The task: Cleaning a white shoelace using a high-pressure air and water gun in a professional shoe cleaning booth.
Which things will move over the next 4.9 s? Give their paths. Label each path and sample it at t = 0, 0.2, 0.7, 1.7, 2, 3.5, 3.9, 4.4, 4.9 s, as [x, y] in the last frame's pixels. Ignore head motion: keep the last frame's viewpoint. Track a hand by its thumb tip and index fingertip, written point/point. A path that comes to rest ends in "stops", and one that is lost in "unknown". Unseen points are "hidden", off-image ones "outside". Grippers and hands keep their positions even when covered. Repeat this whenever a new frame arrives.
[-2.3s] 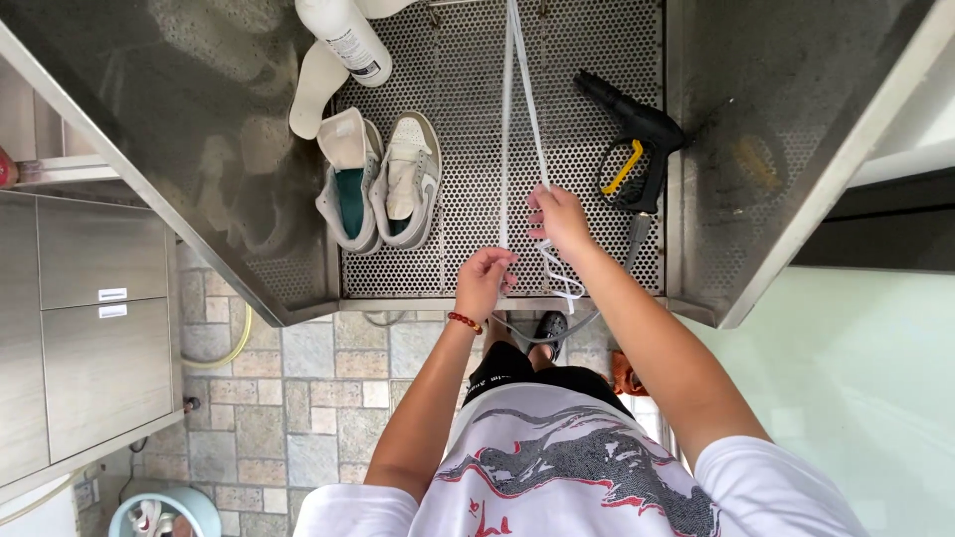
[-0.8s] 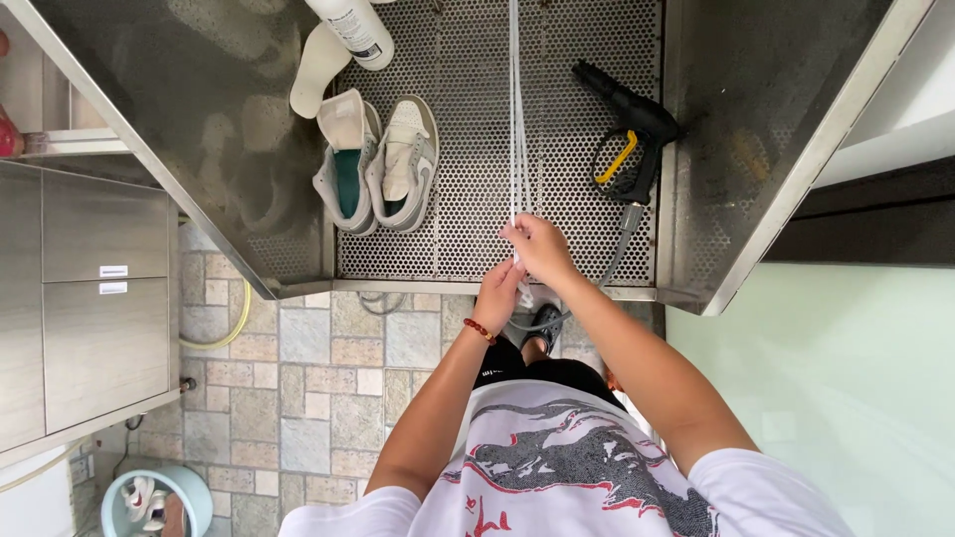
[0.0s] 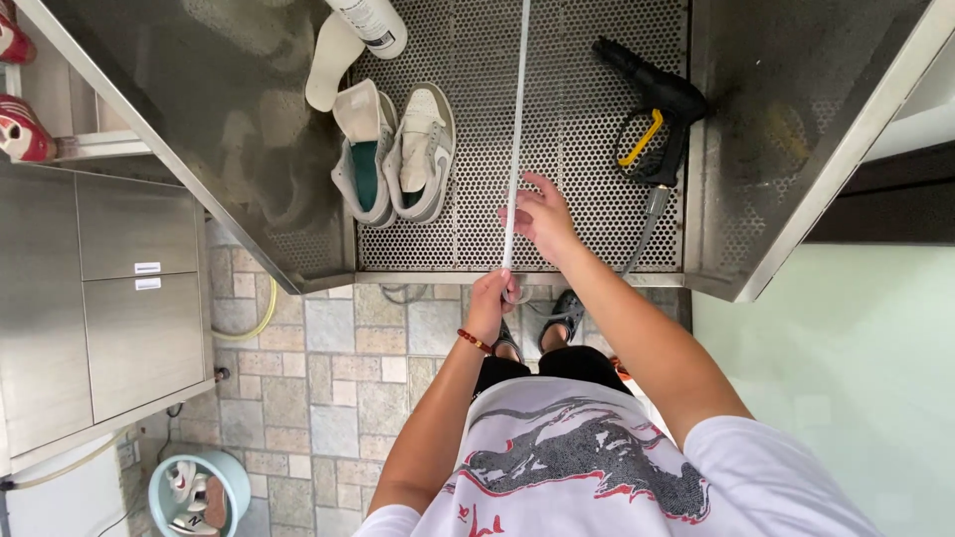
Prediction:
white shoelaces: [516, 142] [513, 145] [515, 153] [517, 165] [506, 157] [512, 147] stops
black spray gun with yellow trigger: [664, 98] [664, 98] [664, 98] [664, 98] [664, 98] [544, 155] [533, 119] [530, 110] [535, 88]
left hand: [505, 272]/[509, 289] [503, 273]/[506, 290] [487, 263]/[494, 283] [501, 291]/[514, 297] [488, 287]/[495, 299] [497, 291]/[506, 305] stops
right hand: [525, 194]/[526, 173] [505, 201]/[493, 201] [528, 227]/[515, 230] [516, 303]/[504, 318] [506, 311]/[503, 330] [543, 213]/[556, 177] [536, 176]/[549, 133] [531, 162]/[541, 125] [536, 143]/[544, 107]

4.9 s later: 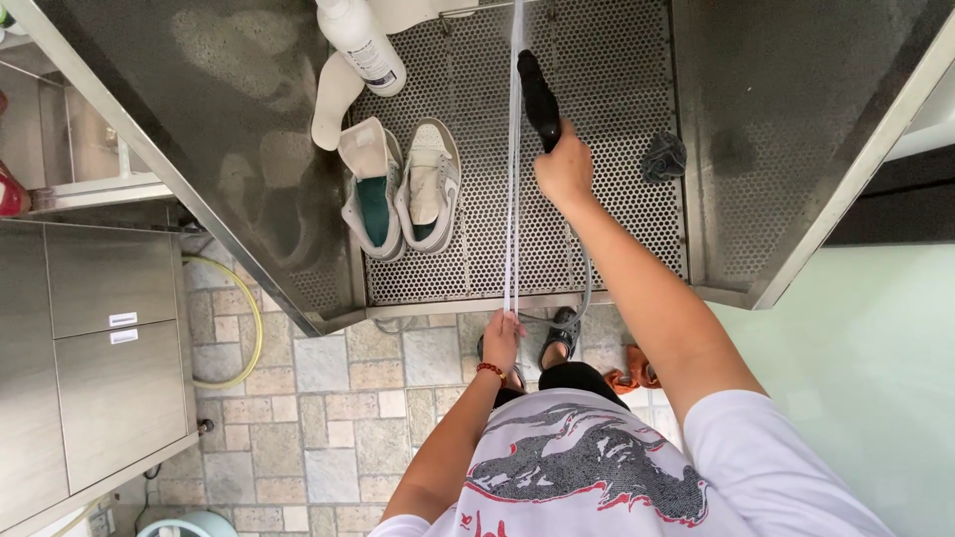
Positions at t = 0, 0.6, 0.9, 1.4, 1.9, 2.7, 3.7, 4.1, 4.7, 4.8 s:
white shoelaces: [513, 161] [517, 159] [516, 155] [515, 159] [514, 162] [514, 170] [515, 173] [515, 175] [508, 182] [507, 182]
black spray gun with yellow trigger: [540, 107] [544, 94] [554, 56] [555, 26] [554, 39] [554, 81] [573, 165] [543, 204] [531, 160] [531, 158]
right hand: [552, 160]/[556, 125] [558, 140]/[560, 109] [561, 100]/[563, 69] [564, 62]/[566, 37] [568, 76]/[572, 66] [572, 118]/[576, 115] [579, 203]/[597, 179] [543, 248]/[559, 241] [534, 205]/[542, 192] [534, 201]/[542, 185]

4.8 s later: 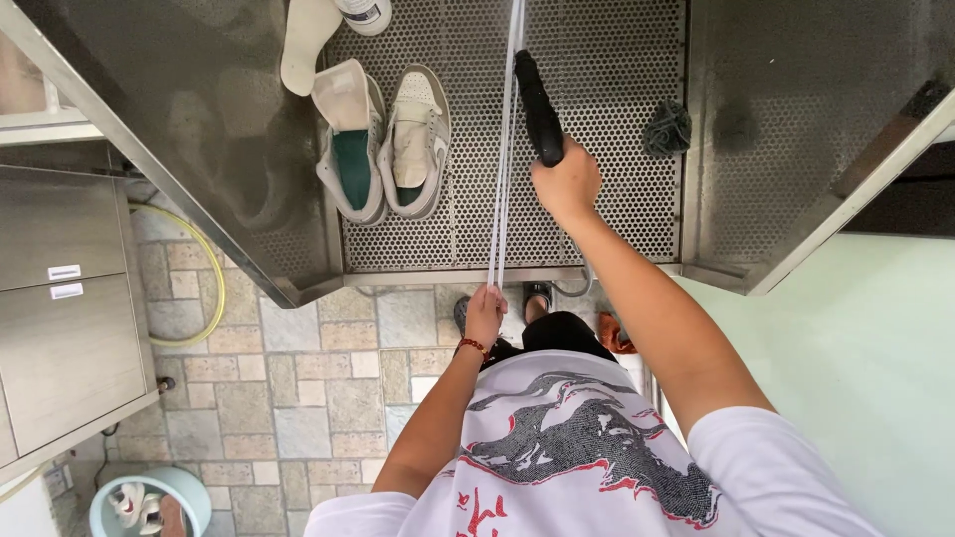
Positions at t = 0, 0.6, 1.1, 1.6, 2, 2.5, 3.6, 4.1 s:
black spray gun with yellow trigger: [540, 115] [543, 67] [555, 36] [558, 29] [556, 34] [552, 53] [545, 71] [546, 105]
right hand: [540, 163]/[548, 147] [542, 122]/[548, 115] [551, 85]/[556, 87] [554, 67]/[562, 66] [556, 77]/[568, 73] [556, 98]/[564, 96] [551, 119]/[558, 109] [552, 153]/[559, 142]

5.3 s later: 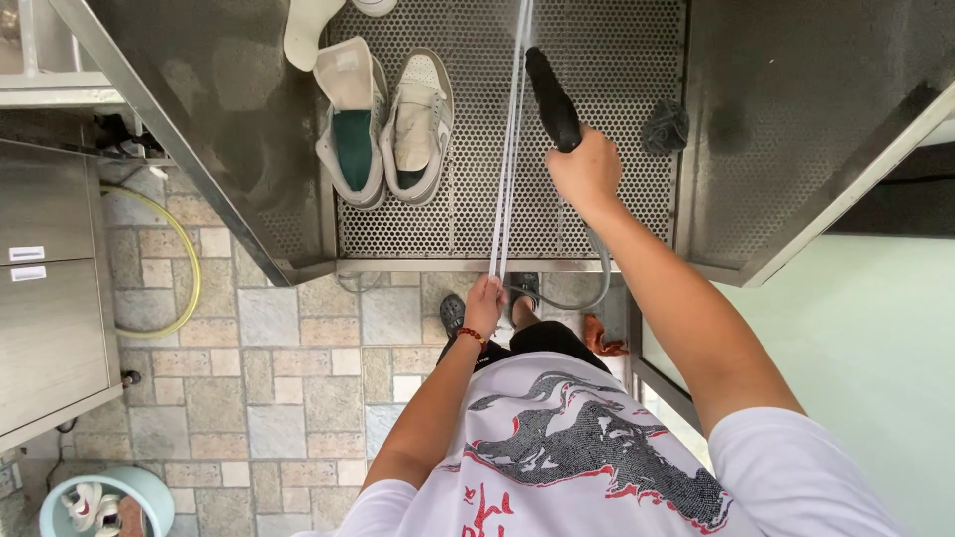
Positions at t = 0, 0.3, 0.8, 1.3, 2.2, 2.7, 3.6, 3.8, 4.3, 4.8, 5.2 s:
white shoelaces: [510, 137] [506, 137] [504, 142] [499, 156] [494, 185] [492, 184] [490, 190] [489, 196] [493, 202] [488, 218] [493, 225]
black spray gun with yellow trigger: [554, 104] [547, 121] [540, 164] [540, 250] [541, 341] [536, 364] [545, 359] [533, 371] [547, 371] [554, 365] [543, 372]
left hand: [494, 277]/[502, 291] [493, 274]/[501, 288] [491, 274]/[497, 289] [486, 278]/[491, 294] [481, 284]/[487, 298] [481, 282]/[486, 298] [477, 284]/[482, 297] [478, 284]/[483, 300] [477, 284]/[486, 291] [480, 301]/[489, 289] [487, 303]/[495, 298]
right hand: [558, 155]/[564, 145] [554, 169]/[561, 156] [547, 212]/[555, 200] [546, 296]/[554, 272] [545, 390]/[557, 352] [551, 409]/[558, 368] [552, 409]/[560, 371] [546, 417]/[552, 377] [558, 424]/[566, 383] [559, 417]/[565, 397] [548, 422]/[546, 408]

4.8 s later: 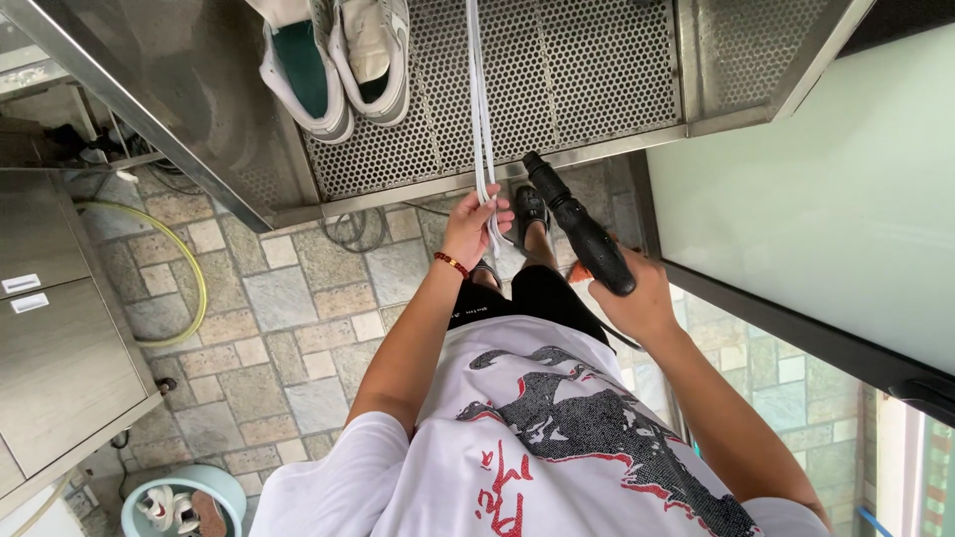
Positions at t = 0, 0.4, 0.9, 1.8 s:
white shoelaces: [480, 107] [488, 113] [494, 125] [492, 125]
black spray gun with yellow trigger: [583, 228] [572, 237] [594, 259] [591, 273]
left hand: [491, 201]/[497, 189] [498, 202]/[506, 197] [514, 198]/[522, 196] [510, 205]/[517, 200]
right hand: [599, 281]/[602, 260] [589, 288]/[584, 275] [615, 309]/[618, 289] [612, 323]/[617, 284]

